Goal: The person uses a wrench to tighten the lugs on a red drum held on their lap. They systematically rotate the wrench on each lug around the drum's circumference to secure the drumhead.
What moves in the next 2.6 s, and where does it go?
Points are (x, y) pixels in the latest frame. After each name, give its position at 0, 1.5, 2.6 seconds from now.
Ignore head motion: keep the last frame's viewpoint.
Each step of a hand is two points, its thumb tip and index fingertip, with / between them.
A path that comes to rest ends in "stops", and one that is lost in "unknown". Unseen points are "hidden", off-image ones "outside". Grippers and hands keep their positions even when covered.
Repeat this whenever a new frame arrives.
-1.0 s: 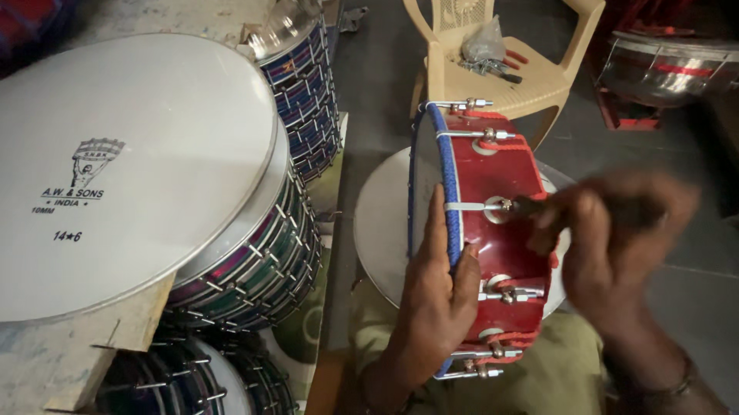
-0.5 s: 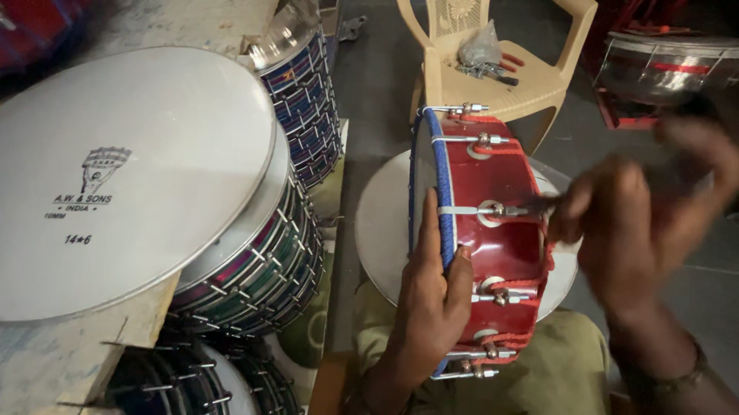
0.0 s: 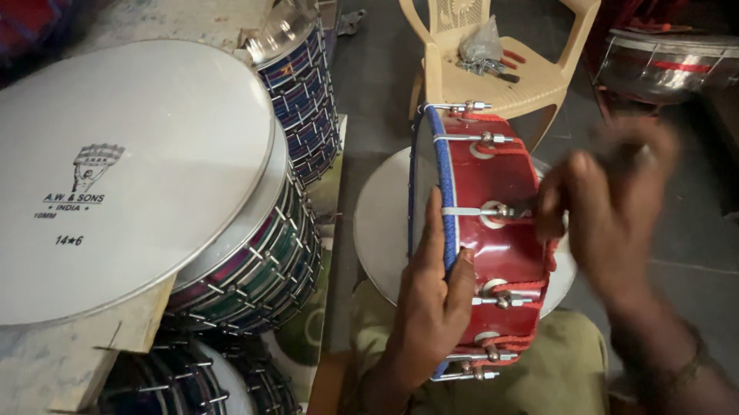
metal socket wrench: (577, 194) (558, 243) (557, 185)
right hand: (573, 156)/(595, 127) (572, 209)/(603, 185) (554, 151)/(571, 123)

